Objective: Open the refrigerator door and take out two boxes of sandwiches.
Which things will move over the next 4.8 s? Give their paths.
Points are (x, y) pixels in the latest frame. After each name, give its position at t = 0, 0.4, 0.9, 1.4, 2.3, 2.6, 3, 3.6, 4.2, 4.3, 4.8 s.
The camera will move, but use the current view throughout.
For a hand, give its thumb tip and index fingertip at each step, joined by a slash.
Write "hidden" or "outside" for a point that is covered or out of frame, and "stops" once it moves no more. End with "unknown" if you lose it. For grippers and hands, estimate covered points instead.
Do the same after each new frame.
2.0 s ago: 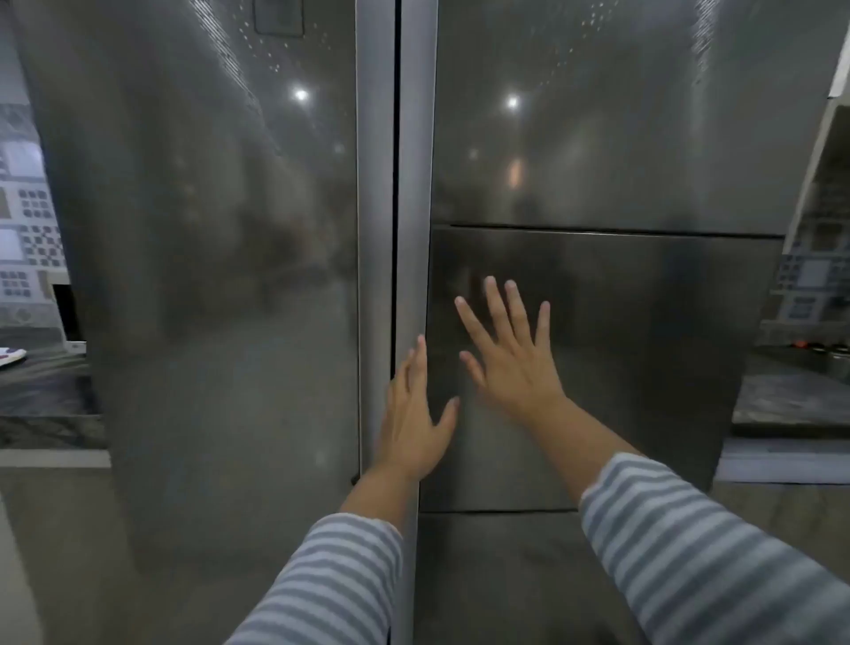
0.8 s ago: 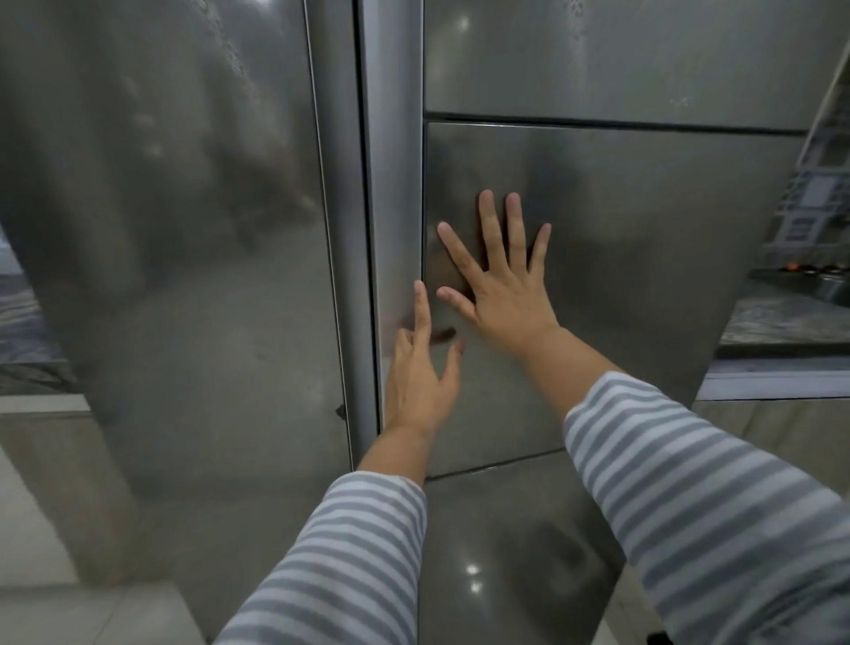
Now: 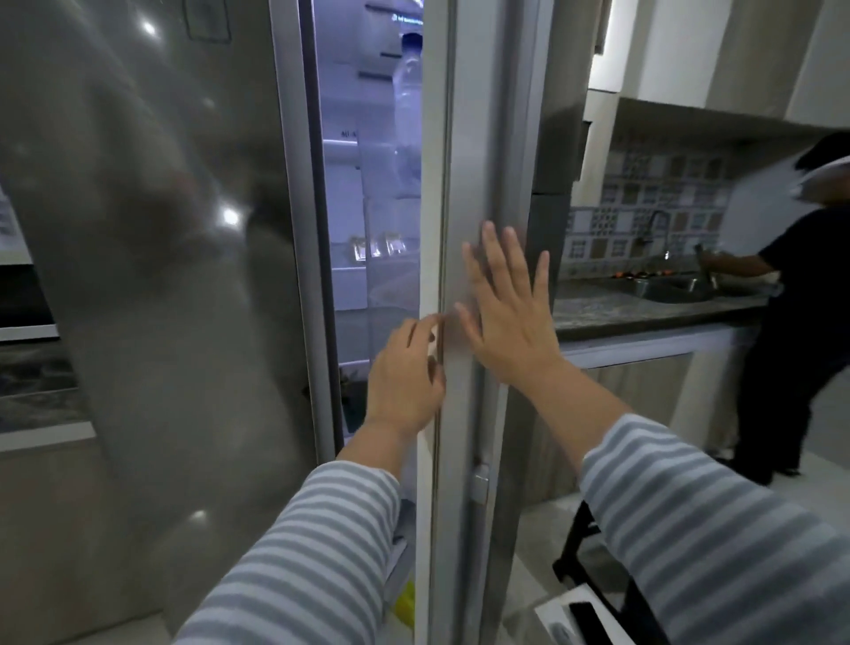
steel refrigerator door: (485, 319) (542, 290) (599, 314) (623, 311) (600, 314) stops
left hand: (433, 359)/(440, 311) (501, 340)/(455, 255) (597, 373)/(568, 270) (615, 368)/(610, 278) (398, 387)/(395, 375) (392, 329)/(387, 320) (377, 259)/(373, 248) (376, 250)/(363, 235) (379, 254)/(355, 233) (378, 255)/(354, 230) (390, 260)/(361, 235)
right hand: (459, 303)/(470, 242) (489, 331)/(501, 257) (596, 351)/(619, 268) (642, 345)/(675, 271) (438, 389)/(432, 374) (424, 338)/(421, 330) (400, 269)/(400, 261) (386, 247)/(396, 240) (386, 252)/(399, 232) (390, 252)/(403, 231) (403, 257)/(420, 234)

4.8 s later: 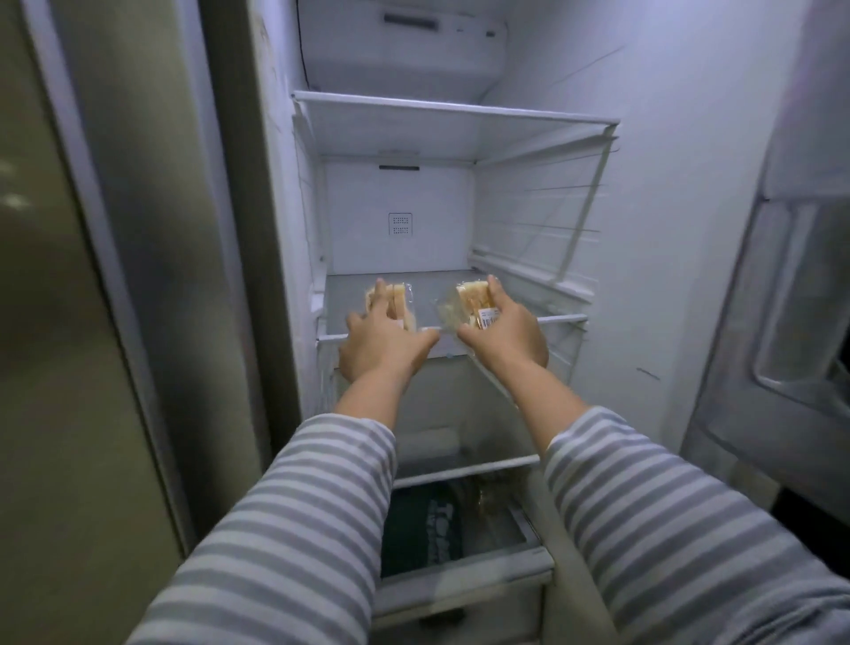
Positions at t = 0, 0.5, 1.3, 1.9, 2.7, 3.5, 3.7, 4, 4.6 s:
clear plastic sandwich box: (393, 306) outside hidden hidden outside outside outside outside outside
clear plastic sandwich box: (473, 305) (507, 555) hidden outside outside outside outside outside outside
triangular sliced sandwich: (393, 305) outside hidden hidden outside outside outside outside outside
left hand: (433, 329)/(378, 278) outside/(337, 585) unknown
right hand: (460, 322)/(491, 275) (484, 599)/(537, 482) unknown

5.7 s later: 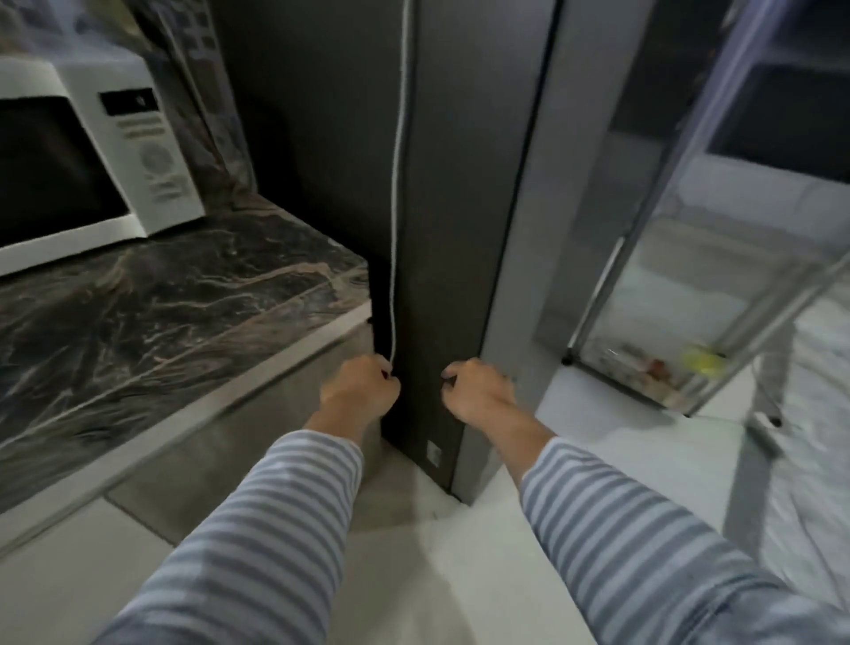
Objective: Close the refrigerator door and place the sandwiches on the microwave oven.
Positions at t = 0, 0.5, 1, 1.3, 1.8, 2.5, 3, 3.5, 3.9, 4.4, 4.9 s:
steel refrigerator door: (744, 173) (744, 173) (744, 173) (744, 173) (744, 173) (807, 90) (797, 93) (813, 91) (818, 95) (816, 78) (763, 66)
left hand: (391, 372)/(391, 374) (727, 386)/(717, 382) outside outside outside outside outside outside outside outside (826, 110)/(843, 61)
right hand: (445, 382)/(439, 375) (782, 406)/(764, 394) outside outside outside outside outside outside outside outside (835, 50)/outside

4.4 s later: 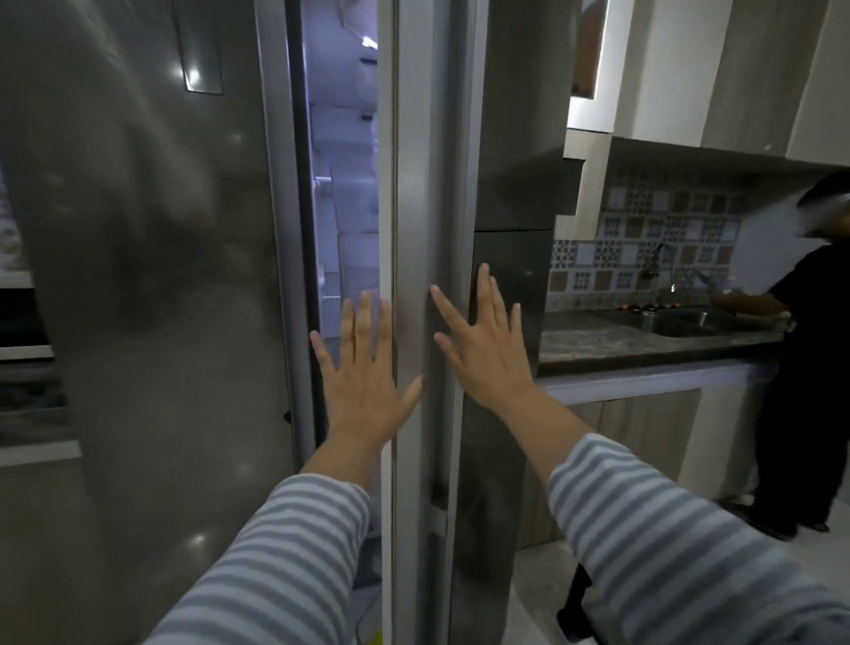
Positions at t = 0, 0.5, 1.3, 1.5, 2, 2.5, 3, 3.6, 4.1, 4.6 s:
steel refrigerator door: (465, 332) (457, 314) (439, 302) (442, 305) (406, 340) (406, 340) hidden hidden hidden hidden
left hand: (425, 376)/(379, 300) (382, 362)/(360, 320) (362, 356)/(330, 316) (359, 357)/(330, 316) (252, 476)/(258, 462) outside outside outside outside (49, 315)/(41, 293)
right hand: (439, 331)/(442, 277) (381, 309)/(380, 272) (354, 314)/(351, 280) (354, 314)/(352, 280) (297, 452)/(284, 428) (82, 619)/(69, 600) outside outside outside (59, 287)/(63, 272)

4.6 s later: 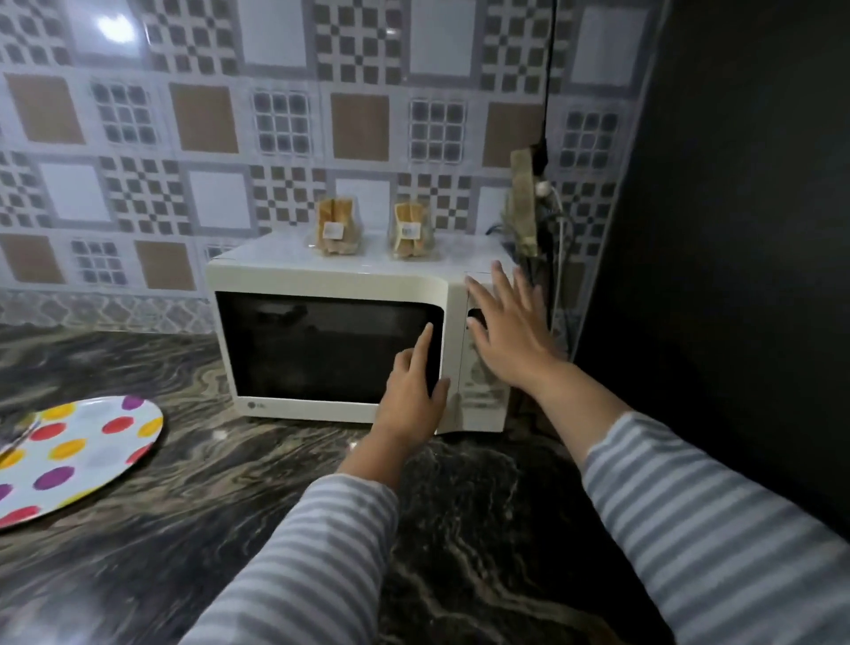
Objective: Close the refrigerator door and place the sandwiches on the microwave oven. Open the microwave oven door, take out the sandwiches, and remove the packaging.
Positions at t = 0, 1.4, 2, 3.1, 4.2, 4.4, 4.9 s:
white microwave door with dark window: (332, 348) (328, 353) (338, 360) (233, 435) (140, 426) (125, 425) (125, 425)
left hand: (446, 377)/(428, 321) (448, 383)/(445, 329) (376, 292)/(362, 265) (171, 332)/(204, 316) (258, 264)/(281, 246) (316, 233)/(325, 203) (361, 228)/(347, 189)
right hand: (471, 313)/(470, 273) (482, 306)/(476, 267) (419, 305)/(431, 268) (163, 365)/(230, 318) (301, 291)/(327, 267) (360, 250)/(379, 222) (386, 214)/(403, 189)

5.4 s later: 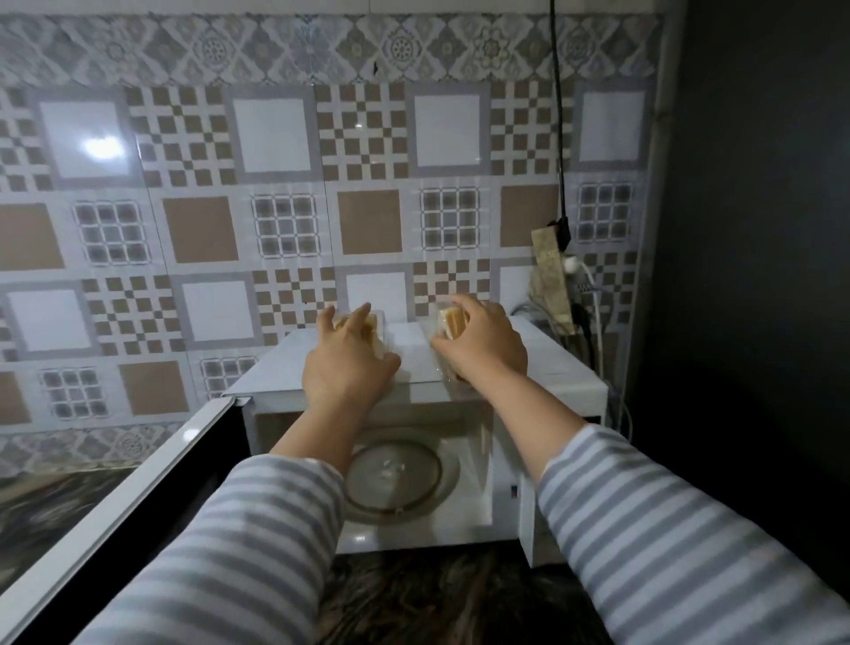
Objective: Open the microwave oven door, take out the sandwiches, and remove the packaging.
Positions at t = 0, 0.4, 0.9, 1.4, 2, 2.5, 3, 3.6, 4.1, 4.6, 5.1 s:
clear plastic sandwich box: (359, 339) (407, 494) outside outside outside outside outside outside outside (487, 641) outside
clear plastic sandwich box: (458, 332) (531, 462) outside outside outside stops
triangular sliced sandwich: (359, 334) (403, 483) outside outside outside outside outside outside outside outside outside
left hand: (393, 350)/(363, 301) (462, 501)/(422, 428) outside/(519, 627) outside/(491, 622) outside outside outside outside (474, 615)/(459, 563) (467, 572)/(468, 552) (474, 631)/(479, 592)
right hand: (438, 331)/(450, 296) (511, 470)/(528, 403) outside/(621, 613) outside/(593, 583) outside outside outside outside outside/(531, 633) outside outside

